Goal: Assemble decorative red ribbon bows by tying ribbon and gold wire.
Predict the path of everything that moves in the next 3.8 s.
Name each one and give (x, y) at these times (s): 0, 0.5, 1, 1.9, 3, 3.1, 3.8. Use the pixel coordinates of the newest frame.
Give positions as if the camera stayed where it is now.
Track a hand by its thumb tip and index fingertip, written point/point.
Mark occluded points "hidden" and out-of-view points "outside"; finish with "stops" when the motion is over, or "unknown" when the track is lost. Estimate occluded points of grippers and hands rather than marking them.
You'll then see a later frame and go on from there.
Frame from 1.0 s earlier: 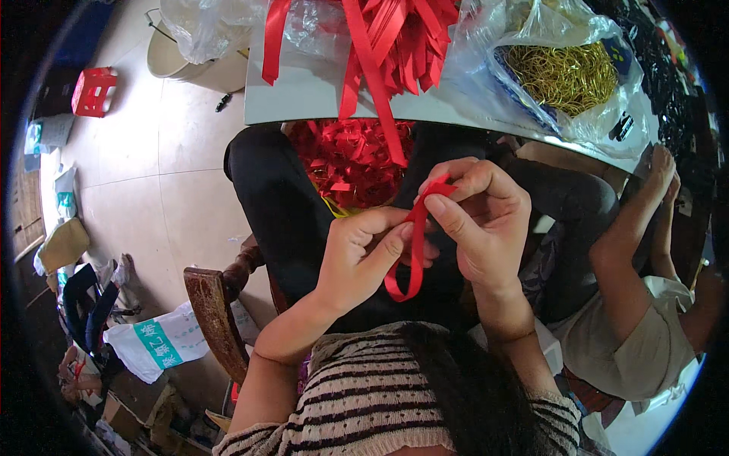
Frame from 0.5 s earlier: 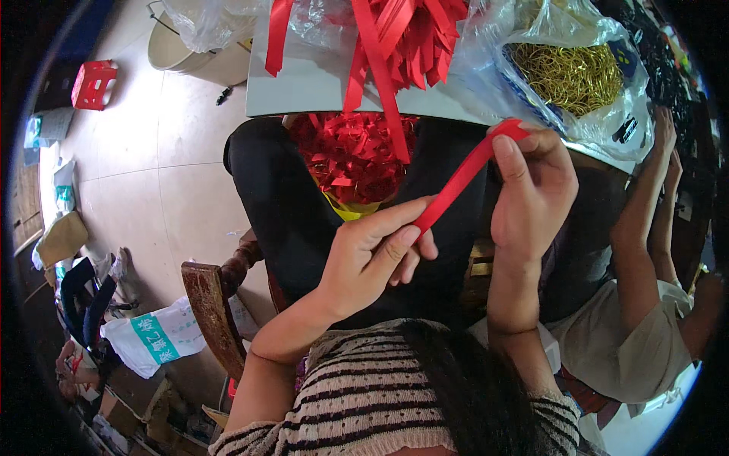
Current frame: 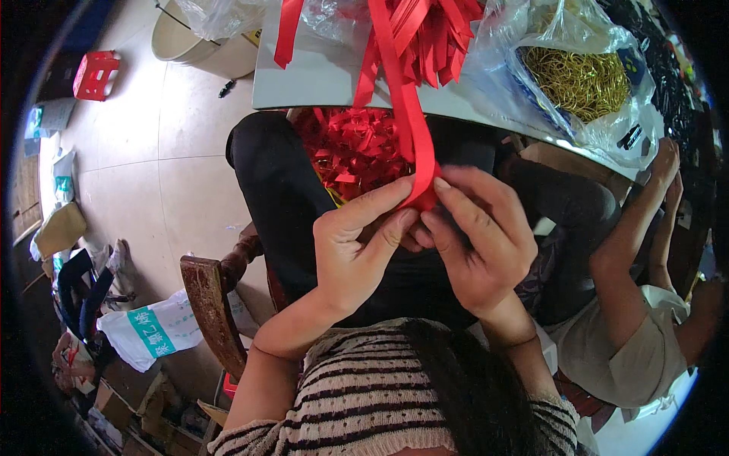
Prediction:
red satin ribbon: (423, 182) (416, 223) (435, 223) (441, 238) (481, 181) (486, 178) (471, 177)
gold wire tie: hidden hidden hidden hidden (519, 146) (515, 150) (500, 194)
left hand: (408, 217)/(412, 173) (421, 229)/(418, 194) (420, 234)/(421, 221) (437, 248)/(431, 228) (486, 184)/(490, 170) (489, 182)/(494, 167) (471, 170)/(469, 149)
right hand: (430, 215)/(445, 183) (446, 233)/(444, 220) (443, 235)/(445, 214) (455, 217)/(456, 207) (547, 158)/(551, 149) (542, 162)/(547, 153) (509, 207)/(510, 196)

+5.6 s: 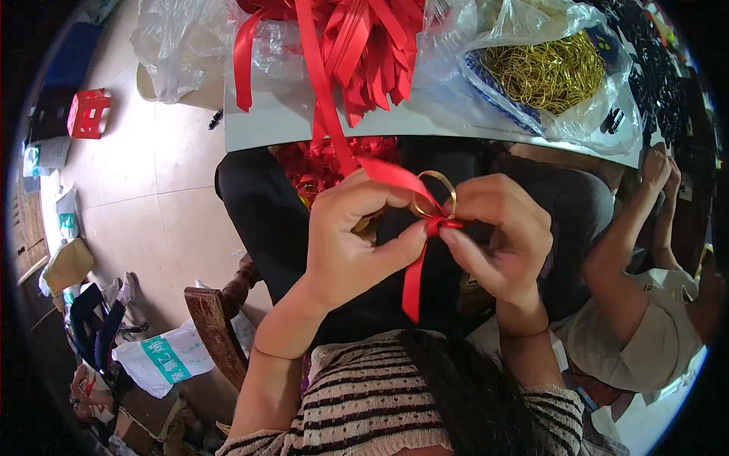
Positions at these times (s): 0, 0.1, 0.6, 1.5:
red satin ribbon: (434, 225) (435, 220) (442, 216) (451, 213)
gold wire tie: (436, 192) (427, 204) (424, 212) (443, 194)

